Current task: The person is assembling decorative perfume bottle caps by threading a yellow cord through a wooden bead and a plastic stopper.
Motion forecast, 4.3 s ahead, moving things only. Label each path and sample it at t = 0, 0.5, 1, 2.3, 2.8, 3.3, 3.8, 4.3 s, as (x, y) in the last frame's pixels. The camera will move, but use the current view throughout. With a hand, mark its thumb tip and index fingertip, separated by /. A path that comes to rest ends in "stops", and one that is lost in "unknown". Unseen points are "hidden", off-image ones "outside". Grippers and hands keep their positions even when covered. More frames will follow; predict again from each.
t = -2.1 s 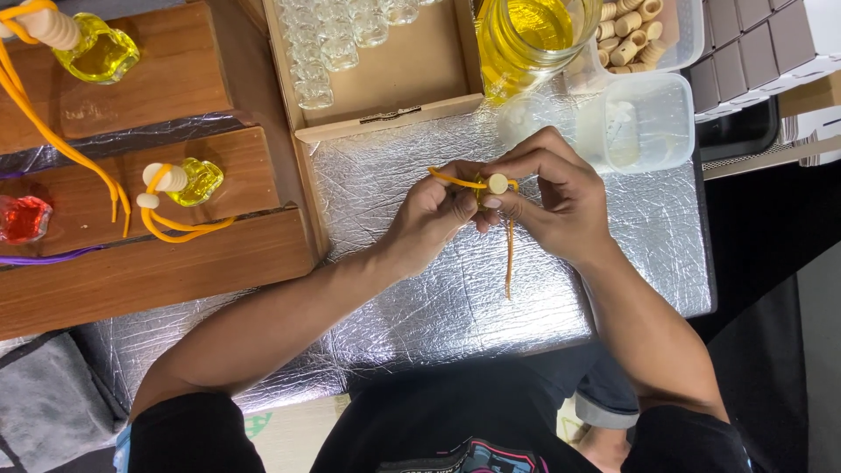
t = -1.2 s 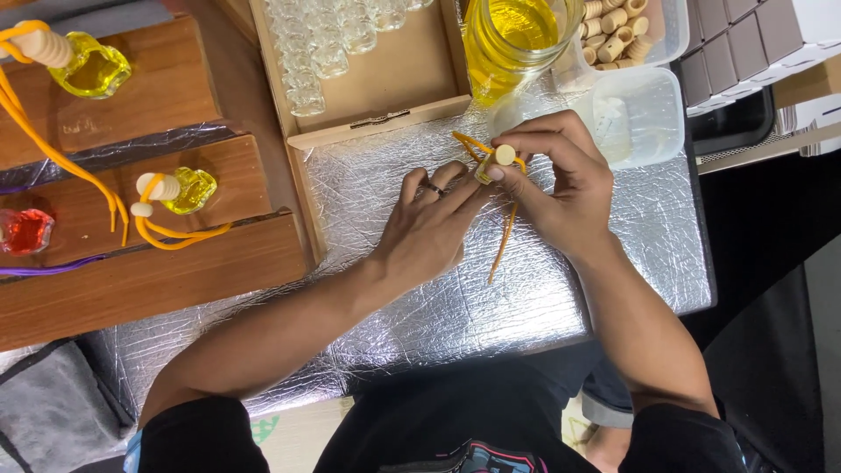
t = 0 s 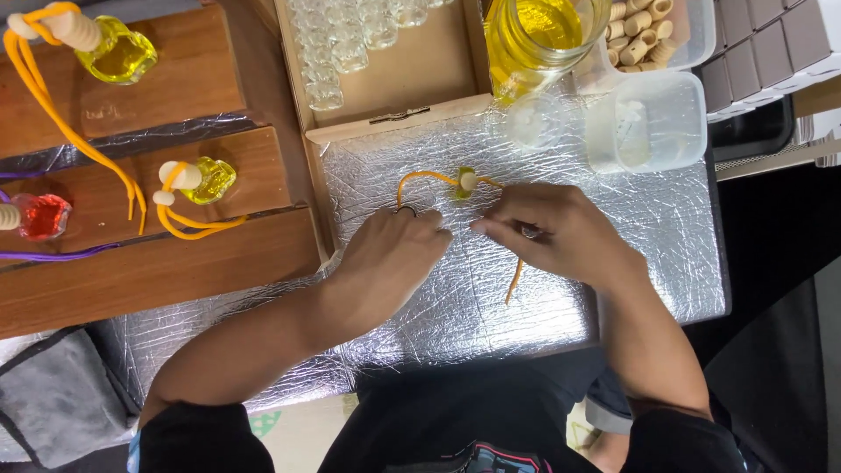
orange-yellow cord: (481, 181) (482, 177) (505, 183) (441, 201) (447, 208) stops
left hand: (399, 247)/(422, 259) (405, 248)/(418, 247) (465, 199)/(468, 188) (438, 206)/(446, 204) (447, 217)/(452, 215) (453, 230)/(458, 230) stops
right hand: (476, 220)/(485, 233) (484, 254)/(462, 243) (491, 263)/(473, 259) (458, 224)/(460, 219) (465, 211)/(457, 207) (464, 224)/(456, 220) (463, 215)/(458, 212) (461, 222)/(461, 222)

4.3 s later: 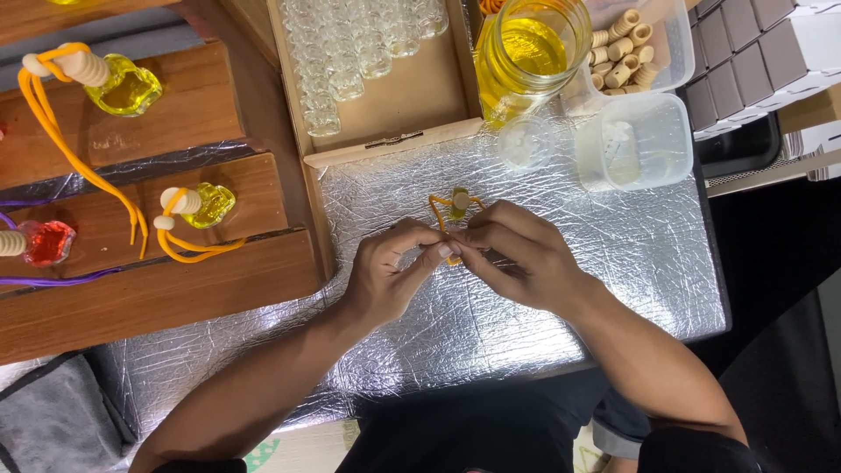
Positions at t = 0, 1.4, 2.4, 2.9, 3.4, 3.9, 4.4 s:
right hand: (455, 243)/(455, 243) (601, 65)/(572, 48) (611, 63)/(584, 55) (607, 58)/(577, 46) (585, 57)/(561, 46) (598, 31)/(574, 29) (586, 49)/(570, 28)

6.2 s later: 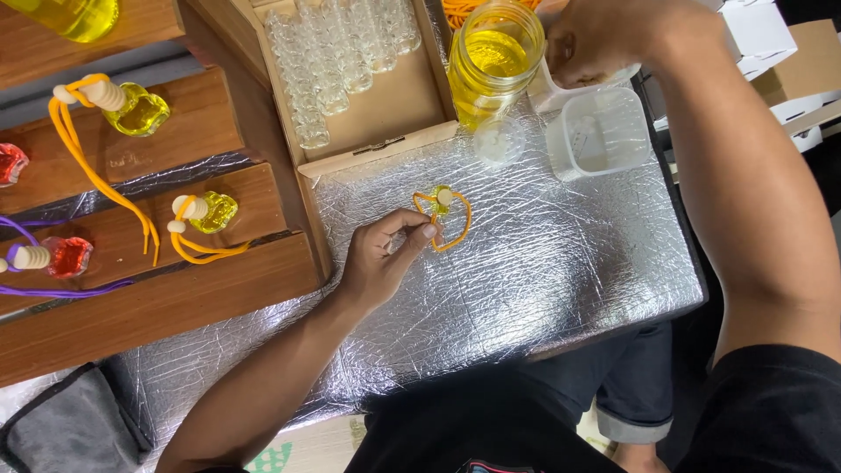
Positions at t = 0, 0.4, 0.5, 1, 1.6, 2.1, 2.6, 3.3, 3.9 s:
right hand: (562, 81)/(558, 79) (574, 36)/(596, 45) (566, 63)/(572, 67) (566, 48)/(557, 39) (586, 45)/(584, 46) (562, 51)/(565, 61) (590, 62)/(571, 70) (605, 37)/(613, 47) (561, 54)/(571, 51)

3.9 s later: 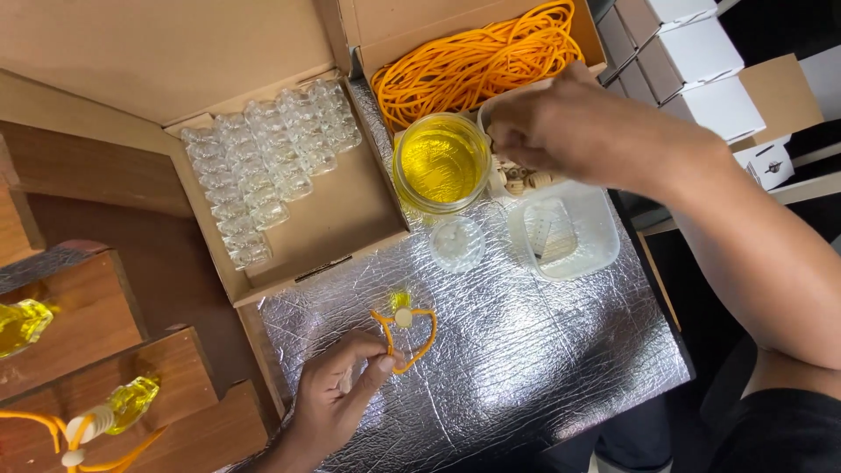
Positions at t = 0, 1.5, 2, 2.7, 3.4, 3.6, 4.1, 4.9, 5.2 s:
orange-yellow cord: (403, 340) (400, 353) (399, 353) (386, 357) (379, 360) (378, 357) (379, 355) (371, 358) (372, 359)
small wooden bead: hidden hidden (541, 124) (389, 372) (390, 366) (386, 364) stops
left hand: (387, 365)/(400, 362) (388, 372)/(398, 364) (388, 374)/(398, 365) (384, 372)/(392, 376) (375, 375)/(384, 384) (374, 369)/(382, 377) (376, 373)/(386, 379) (381, 378)/(389, 384) (378, 370)/(388, 374)
right hand: (505, 160)/(516, 157) (520, 156)/(533, 170) (537, 143)/(532, 135) (401, 370)/(367, 367) (398, 369)/(371, 358) (394, 370)/(370, 357) (393, 370)/(367, 359) (392, 377)/(362, 366) (397, 368)/(373, 358)

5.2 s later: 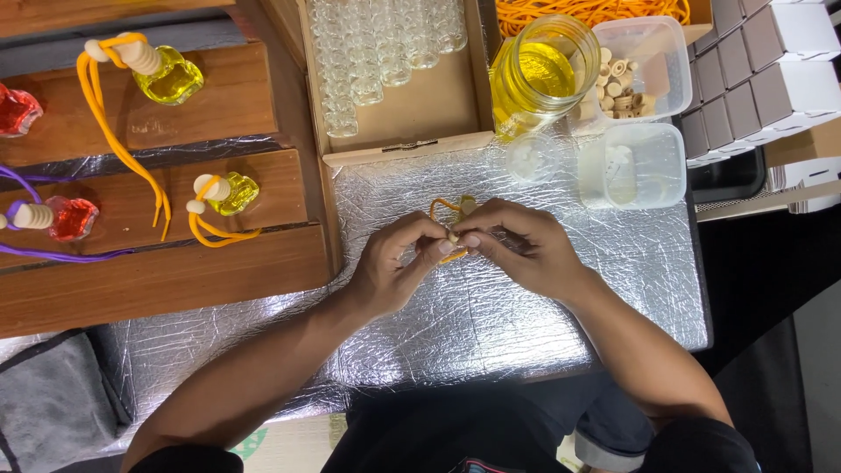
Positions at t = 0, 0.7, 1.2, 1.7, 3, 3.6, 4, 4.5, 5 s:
orange-yellow cord: (444, 229) (443, 225) (444, 226) (447, 228) (450, 233) (455, 225) (473, 238) (489, 236) (509, 238)
small wooden bead: (452, 238) (454, 246) (453, 242) (444, 242) (452, 240) (460, 239) (463, 240) (470, 240) (465, 233)
left hand: (445, 242)/(449, 252) (451, 246)/(450, 256) (450, 243)/(451, 253) (449, 247)/(456, 238) (448, 247)/(450, 247) (454, 247)/(456, 242) (459, 250)/(460, 248) (463, 248)/(467, 247) (468, 246)/(466, 230)
right hand: (467, 238)/(451, 221) (463, 249)/(457, 237) (461, 244)/(454, 240) (460, 237)/(452, 240) (468, 233)/(451, 232) (469, 233)/(461, 231) (491, 225)/(487, 224) (538, 217)/(536, 218) (581, 239)/(586, 234)

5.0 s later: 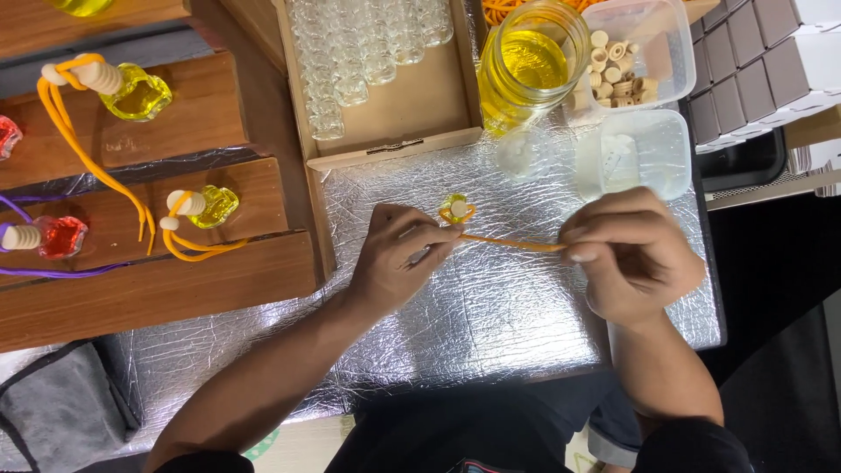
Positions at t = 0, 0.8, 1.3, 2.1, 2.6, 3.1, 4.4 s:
orange-yellow cord: (497, 242) (471, 280) (475, 278) (462, 283) (451, 283) (450, 285) (457, 300)
left hand: (460, 249)/(456, 233) (447, 248)/(460, 239) (442, 246)/(453, 261) (462, 244)/(467, 248) (453, 234)/(460, 239) (452, 236)/(458, 241) (445, 252)/(452, 265)
right hand: (566, 244)/(572, 238) (465, 262)/(469, 277) (467, 264)/(469, 267) (459, 274)/(456, 279) (451, 292)/(443, 296) (454, 304)/(449, 310) (455, 253)/(456, 250)

